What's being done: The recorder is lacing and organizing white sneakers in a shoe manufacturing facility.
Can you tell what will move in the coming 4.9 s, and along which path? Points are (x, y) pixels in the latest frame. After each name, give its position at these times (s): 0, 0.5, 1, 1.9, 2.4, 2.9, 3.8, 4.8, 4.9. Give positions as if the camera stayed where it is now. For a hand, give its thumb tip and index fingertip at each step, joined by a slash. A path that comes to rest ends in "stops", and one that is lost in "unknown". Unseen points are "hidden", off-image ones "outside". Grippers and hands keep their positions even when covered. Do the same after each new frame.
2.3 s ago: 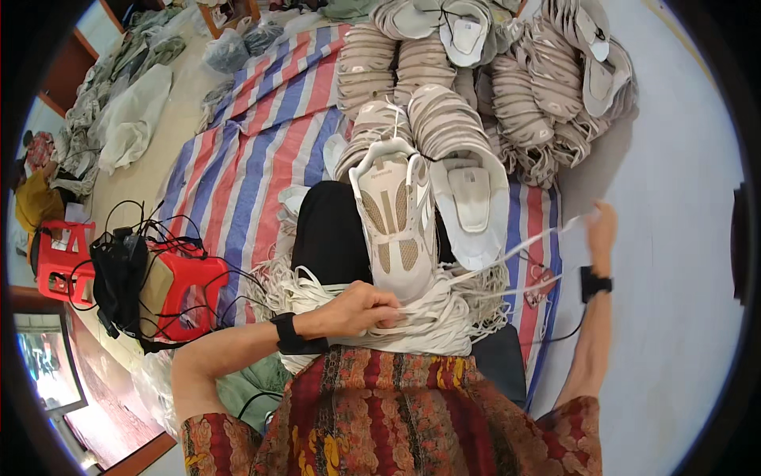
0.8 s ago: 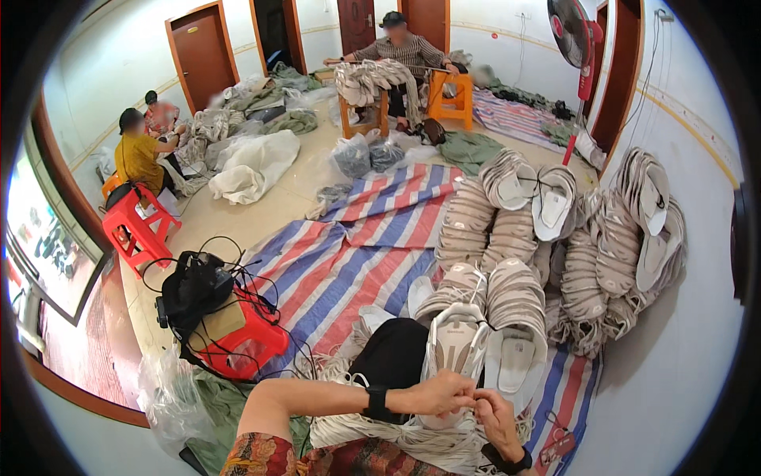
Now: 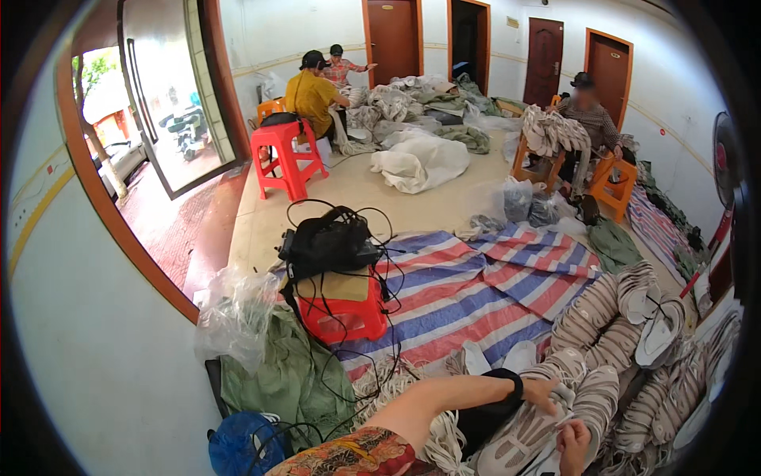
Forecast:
white flat shoelace: (556, 426) (555, 428) (523, 449) (515, 448) (516, 448) (516, 449) (502, 431) (527, 447) (536, 450)
left hand: (550, 416)/(561, 391) (545, 426)/(547, 407) (514, 412)/(509, 416) (515, 439)/(504, 439) (514, 439)/(503, 438) (513, 441)/(502, 440) (414, 333)/(410, 332) (455, 363)/(445, 368) (404, 317)/(395, 320)
right hand: (571, 428)/(565, 432) (560, 430)/(557, 436) (537, 463)/(535, 462) (527, 453)/(525, 453) (527, 449)/(525, 451) (527, 452)/(528, 451) (524, 461)/(523, 465) outside unknown

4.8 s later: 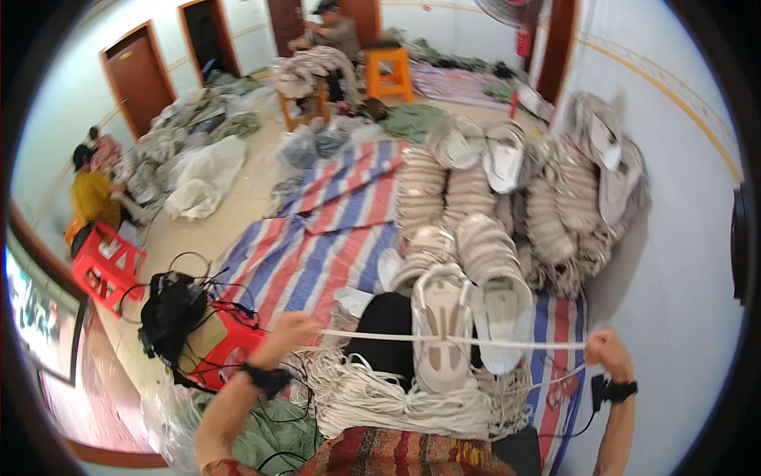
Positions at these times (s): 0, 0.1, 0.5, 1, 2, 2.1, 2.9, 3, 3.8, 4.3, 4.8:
white flat shoelace: (445, 339) (449, 339) (465, 343) (464, 345) (470, 341) (446, 333) (460, 339) (459, 337) (460, 338) (468, 336) (455, 340)
left hand: (316, 326)/(313, 336) (243, 326)/(240, 334) (166, 349)/(167, 351) (119, 304)/(122, 298) (159, 284)/(162, 274) unknown
right hand: (587, 344)/(586, 352) (614, 353)/(613, 361) (650, 383)/(649, 387) (605, 412)/(604, 416) (612, 405)/(606, 413) (604, 385)/(597, 393) (467, 405)/(465, 409) (480, 403)/(478, 407) (490, 385)/(488, 373) (645, 346)/(645, 339) (618, 359)/(614, 352)

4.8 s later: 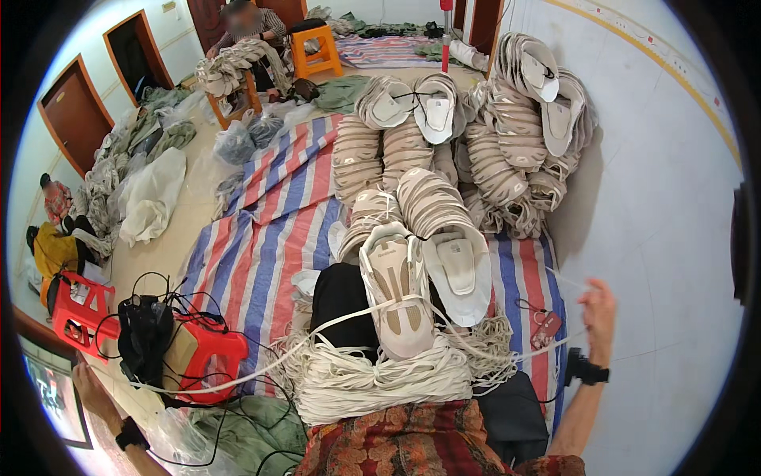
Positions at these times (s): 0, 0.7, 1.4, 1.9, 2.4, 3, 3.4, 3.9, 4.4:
white flat shoelace: (398, 299) (400, 298) (403, 302) (419, 299) (411, 301) (407, 304) (406, 303) (409, 306) (401, 303)
left hand: (85, 367)/(80, 359) (338, 284)/(337, 268) (394, 277)/(401, 273) (414, 292)/(421, 294) (405, 303)/(408, 303) (387, 277)/(390, 271) (398, 269)/(405, 278) (411, 288)/(408, 300) (395, 259)/(397, 263)
right hand: (594, 291)/(588, 285) (436, 290)/(434, 287) (432, 285)/(428, 294) (430, 294)/(429, 299) (426, 302)/(426, 299) (430, 299)/(427, 297) (422, 302)/(420, 303) (415, 306)/(415, 309) (417, 300)/(414, 273)

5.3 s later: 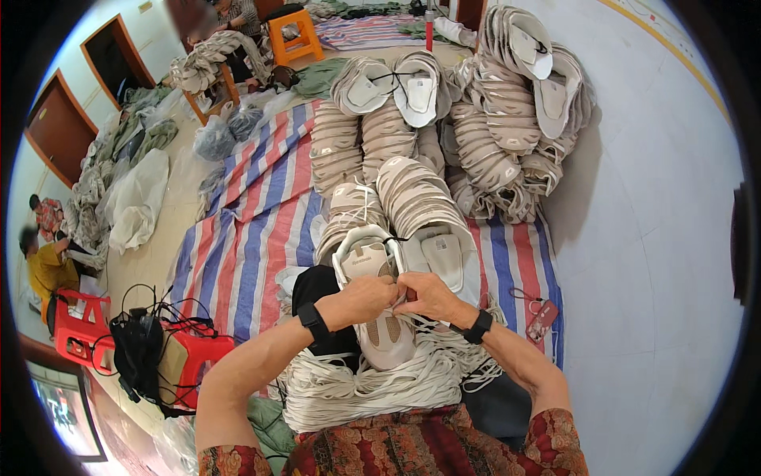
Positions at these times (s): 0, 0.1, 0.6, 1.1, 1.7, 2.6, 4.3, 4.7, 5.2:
white flat shoelace: (388, 312) (388, 310) (371, 312) (362, 316) (365, 321) (364, 321) (360, 320) (353, 327) (370, 308)
left hand: (388, 303)/(391, 296) (385, 303)/(390, 294) (345, 243)/(349, 237) (353, 316)/(354, 319) (360, 319)/(361, 328) (357, 319)/(353, 325) (364, 322)/(348, 312) (352, 321)/(342, 311) (358, 272)/(356, 273)
right hand: (397, 313)/(404, 294) (398, 312)/(405, 293) (398, 308)/(403, 292) (363, 293)/(363, 299) (370, 311)/(369, 311) (372, 313)/(364, 307) (362, 313)/(358, 308) (358, 316)/(358, 308) (359, 201)/(359, 192)

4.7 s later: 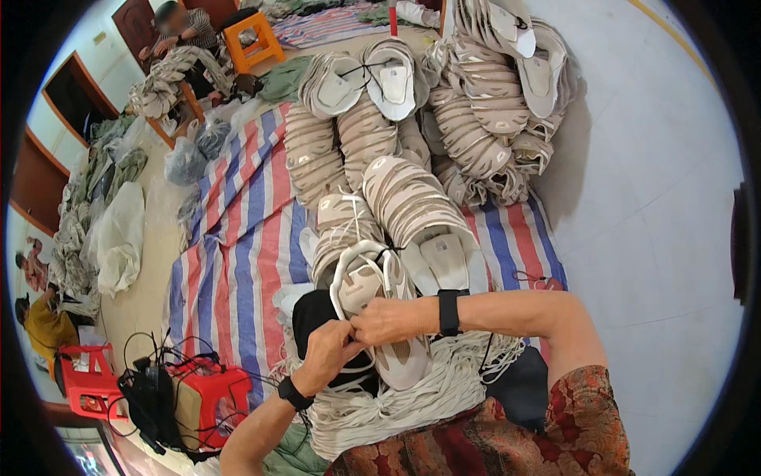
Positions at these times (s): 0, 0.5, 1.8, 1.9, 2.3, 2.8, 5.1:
white flat shoelace: (366, 351) (383, 335) (361, 334) (358, 333) (353, 329) (343, 324) (470, 259)
left hand: (364, 345)/(352, 337) (362, 296)/(360, 296) (296, 234)/(313, 233) (286, 233)/(302, 229) (281, 244)/(299, 232) (291, 244)/(307, 241) (361, 359)/(355, 352)
right hand: (369, 340)/(368, 331) (352, 222)/(351, 212) (321, 214)/(314, 210) (310, 220)/(299, 219) (295, 238)/(295, 237) (300, 248)/(294, 248) unknown

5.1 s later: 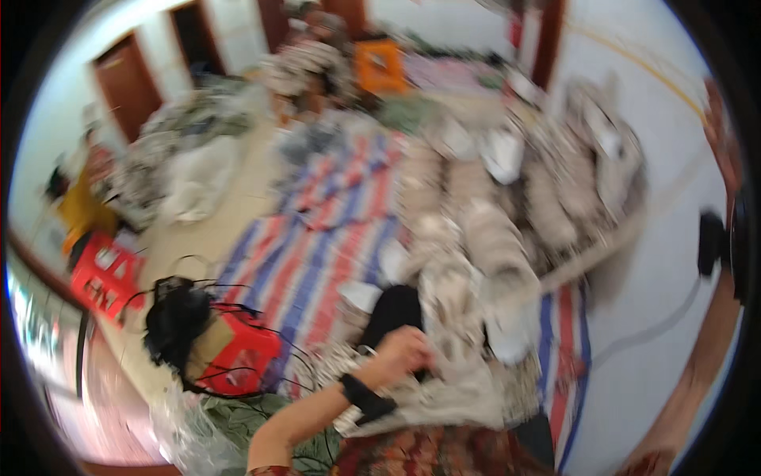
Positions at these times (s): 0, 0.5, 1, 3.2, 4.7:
white flat shoelace: (535, 289) (556, 285) (550, 305) (523, 316) hidden
left hand: (424, 346)/(420, 340) (467, 349)/(467, 344) (466, 341)/(467, 333) (425, 348)/(422, 347) (484, 389)/(495, 381)

